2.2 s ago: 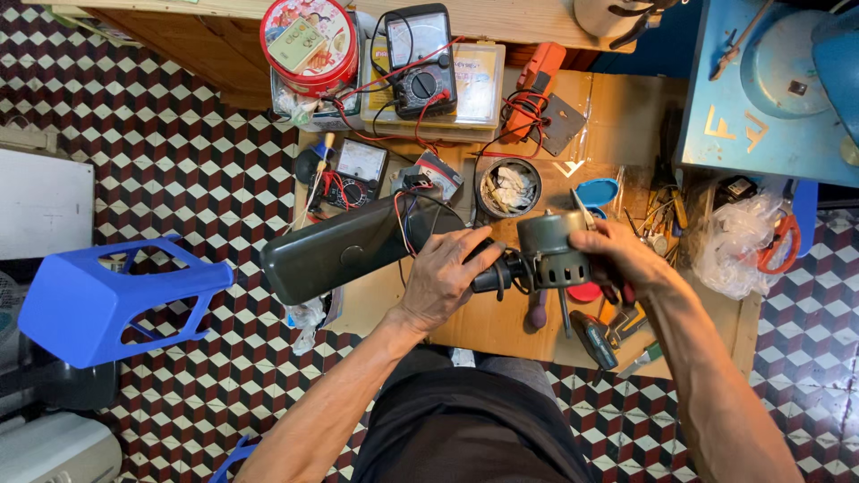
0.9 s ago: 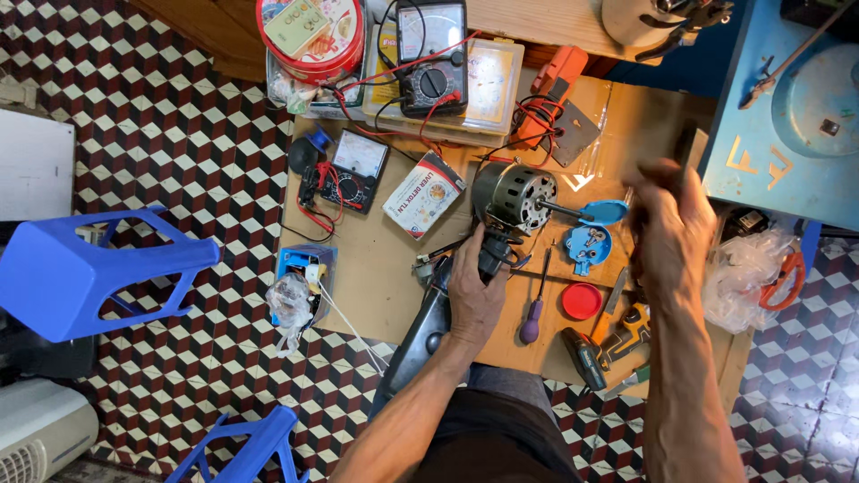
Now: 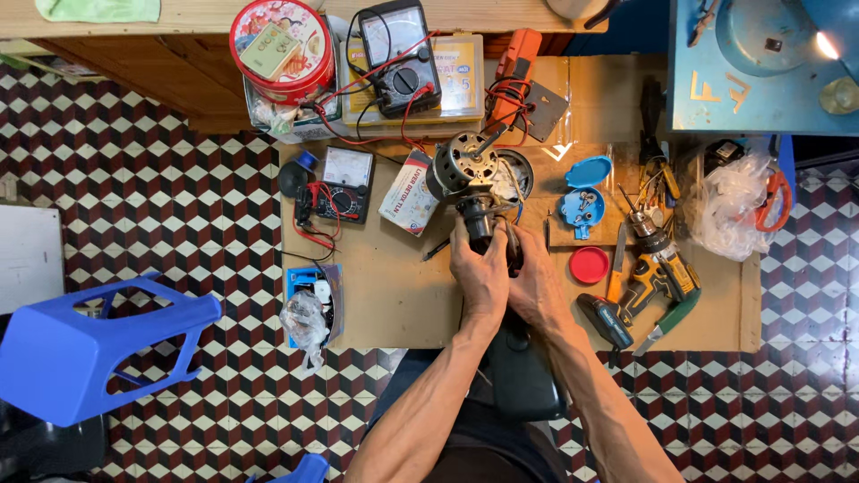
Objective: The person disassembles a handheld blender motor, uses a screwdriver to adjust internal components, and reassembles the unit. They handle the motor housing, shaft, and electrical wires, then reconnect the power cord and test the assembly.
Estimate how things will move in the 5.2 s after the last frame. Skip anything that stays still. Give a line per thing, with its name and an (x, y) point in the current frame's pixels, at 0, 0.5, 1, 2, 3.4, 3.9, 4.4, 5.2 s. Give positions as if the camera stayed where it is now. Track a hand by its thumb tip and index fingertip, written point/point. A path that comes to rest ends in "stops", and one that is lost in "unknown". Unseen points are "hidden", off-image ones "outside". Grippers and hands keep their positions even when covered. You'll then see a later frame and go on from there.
electric motor with black stand and wires: (489, 248) (502, 232) (520, 234) (554, 201) (572, 205) stops
red and black needle-nose pliers: hidden hidden (565, 267) (603, 193) (471, 270) (450, 163) (524, 110) (528, 122)
left hand: (500, 225)/(468, 205) (522, 238)/(475, 210) (474, 175)/(460, 165) (504, 172)/(470, 178) (478, 286)/(471, 234) (460, 138)/(469, 129) (552, 110)/(553, 86) (550, 133)/(563, 112)
right hand: (487, 264)/(511, 223) (495, 244)/(514, 223) (509, 233)/(513, 221) (543, 182)/(553, 192) (520, 273)/(495, 245) (546, 321)/(530, 309) (606, 333)/(591, 327) (590, 327)/(572, 324)

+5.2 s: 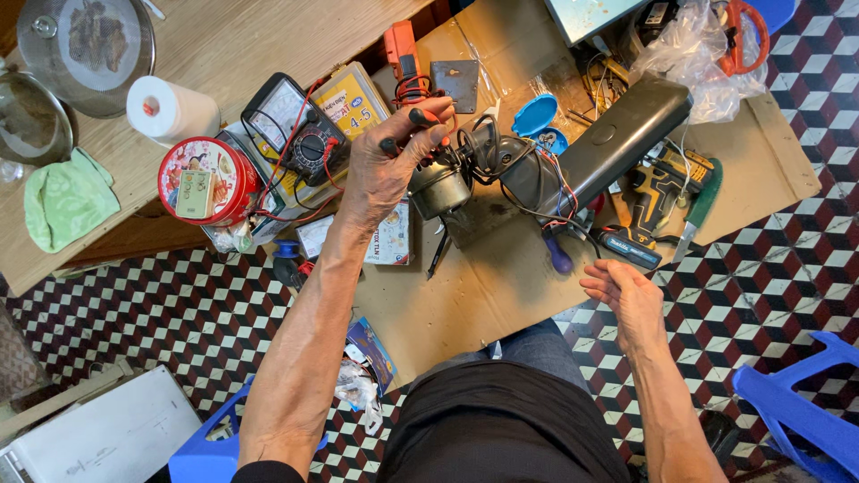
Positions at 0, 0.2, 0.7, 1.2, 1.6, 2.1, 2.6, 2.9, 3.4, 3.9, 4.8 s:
red and black needle-nose pliers: (419, 134) (423, 141) (437, 149) (432, 148) (351, 166) (387, 215) (443, 152) (443, 149) (446, 147) (445, 146) (396, 122)
purple-handled screwdriver: (553, 244) (553, 244) (553, 244) (553, 244) (553, 244) (538, 263) (484, 227) (482, 231) (482, 229) stops
left hand: (443, 133)/(446, 103) (447, 144)/(450, 113) (461, 158)/(466, 122) (454, 157)/(458, 120) (329, 138)/(336, 115) (402, 199)/(411, 210) (459, 170)/(453, 136) (453, 165)/(453, 145) (456, 165)/(456, 147) (459, 165)/(457, 149) (423, 113)/(417, 131)
right hand: (613, 262)/(598, 264) (608, 263)/(593, 264) (614, 260)/(598, 262) (668, 240)/(651, 240) (576, 267)/(578, 267) (537, 290)/(545, 276) (493, 247)/(493, 222) (488, 248)/(488, 224) (487, 247)/(487, 222) (489, 244)/(493, 220) (489, 243)/(500, 241)

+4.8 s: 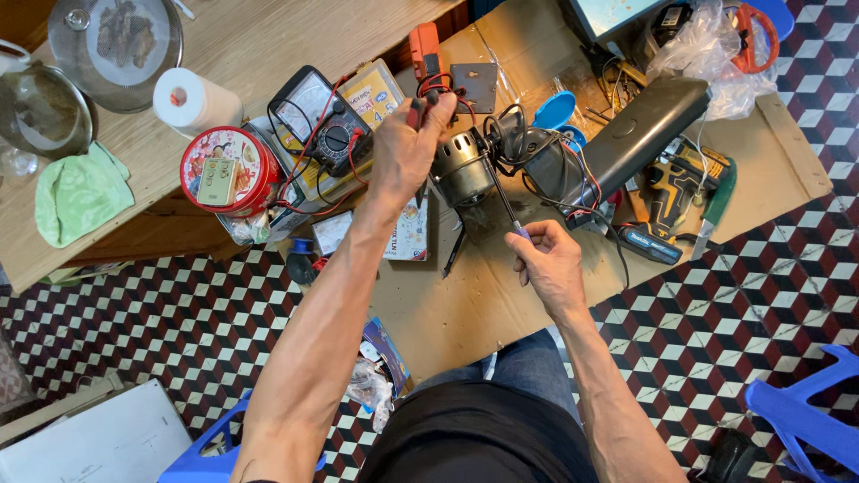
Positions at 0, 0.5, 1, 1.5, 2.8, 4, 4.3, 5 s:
red and black needle-nose pliers: (424, 110) (436, 100) (448, 107) (457, 120) (456, 141) (453, 136) (453, 136) (461, 135)
left hand: (453, 100)/(444, 121) (469, 82)/(461, 62) (479, 96)/(472, 69) (484, 115)/(482, 86) (460, 110)/(485, 134) (455, 103)/(484, 130) (459, 104)/(486, 131) (469, 100)/(497, 127)
right hand: (510, 236)/(521, 235) (512, 238)/(521, 236) (514, 238)/(530, 233) (513, 238)/(529, 234) (522, 229)/(517, 244) (520, 233)/(532, 234) (525, 221)/(516, 240) (525, 229)/(537, 230)

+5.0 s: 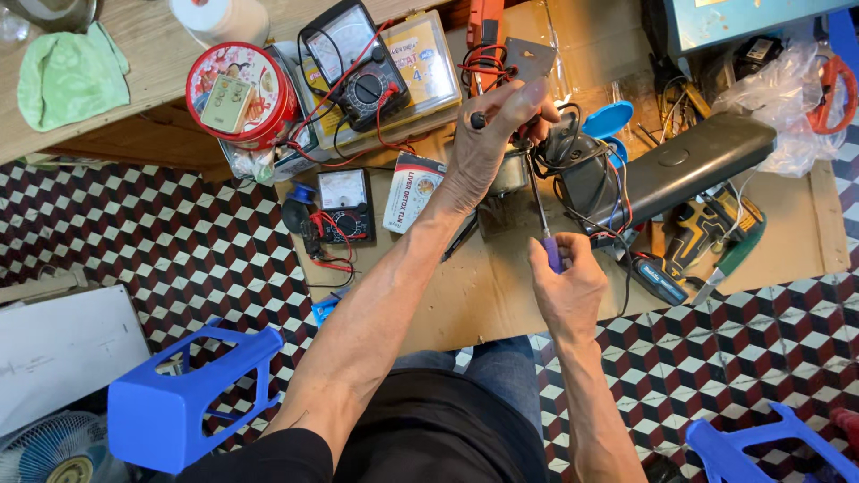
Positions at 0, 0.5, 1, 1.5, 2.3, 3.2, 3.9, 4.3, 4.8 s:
left hand: (533, 89)/(549, 125) (525, 88)/(542, 122) (521, 84)/(542, 120) (520, 87)/(541, 126) (521, 90)/(539, 127) (509, 83)/(532, 123) (504, 82)/(530, 120) (505, 77)/(528, 115) (496, 74)/(521, 109)
right hand: (542, 236)/(554, 240) (541, 239)/(542, 244) (536, 238)/(537, 242) (551, 234)/(538, 250) (537, 239)/(548, 242) (543, 233)/(528, 244) (540, 229)/(526, 235) (535, 235)/(528, 238) (533, 234)/(533, 225)

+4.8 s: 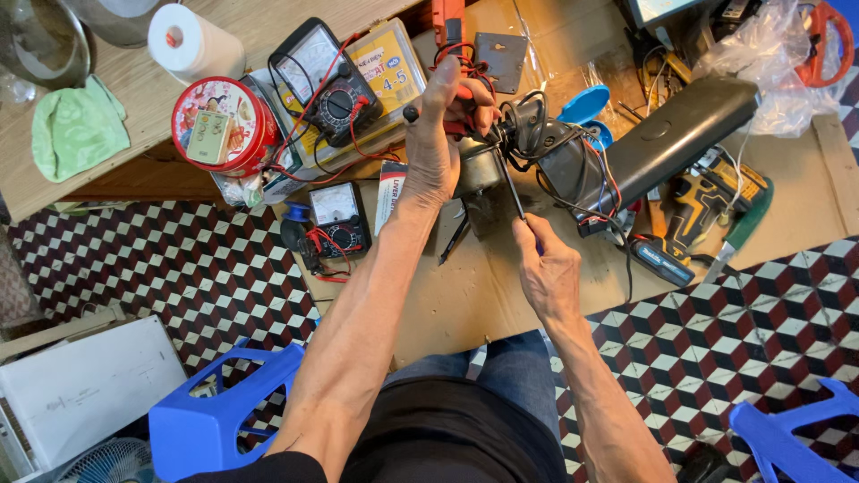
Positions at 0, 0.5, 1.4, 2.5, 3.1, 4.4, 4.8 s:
electric motor with black stand and wires: (561, 156) (561, 156) (561, 156) (561, 156) (563, 159) (590, 170) (550, 242)
red and black needle-nose pliers: (454, 118) (459, 122) (466, 125) (417, 279) (393, 281) stops
purple-handled screwdriver: (519, 212) (519, 208) (519, 214) (410, 317) stops
left hand: (448, 76)/(484, 105) (457, 78)/(495, 111) (464, 79)/(502, 102) (406, 228)/(410, 239) (486, 171)/(444, 153) (527, 195)/(453, 134) (550, 282)/(421, 216)
right hand: (521, 227)/(521, 218) (522, 223)/(515, 220) (519, 221)/(507, 229) (605, 339)/(626, 306) (599, 177)/(619, 134) (563, 191)/(595, 142) (565, 245)/(536, 193)

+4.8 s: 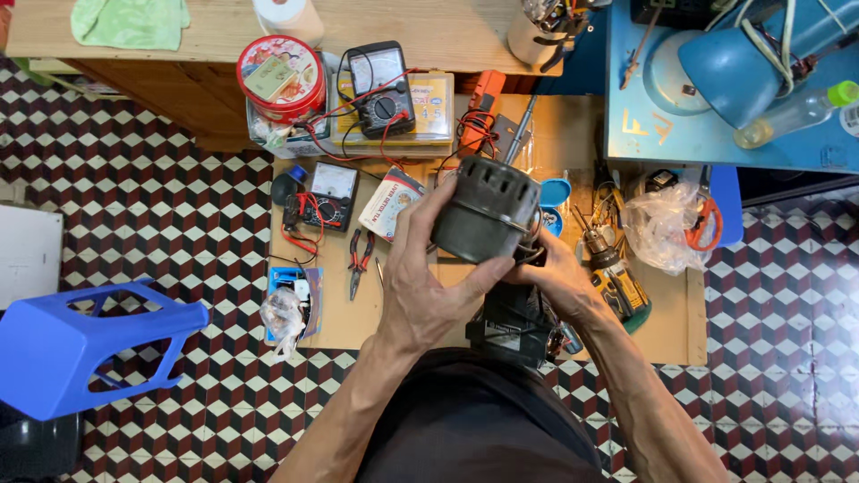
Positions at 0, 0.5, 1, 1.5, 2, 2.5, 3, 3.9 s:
electric motor with black stand and wires: (507, 252) (526, 285) (539, 301) (534, 301) (499, 294) (414, 254) (396, 229) (435, 249)
left hand: (504, 265)/(445, 182) (512, 297)/(467, 215) (482, 182)/(511, 171) (482, 179)/(485, 187) (448, 170)/(466, 187) (412, 251)/(364, 201) (384, 150)/(405, 150) (454, 186)/(419, 183)
right hand: (510, 273)/(503, 232) (509, 279)/(496, 233) (511, 279)/(506, 245) (519, 293)/(512, 272) (496, 293)/(487, 289) (407, 267)/(426, 240) (361, 270)/(390, 237) (438, 257)/(444, 247)

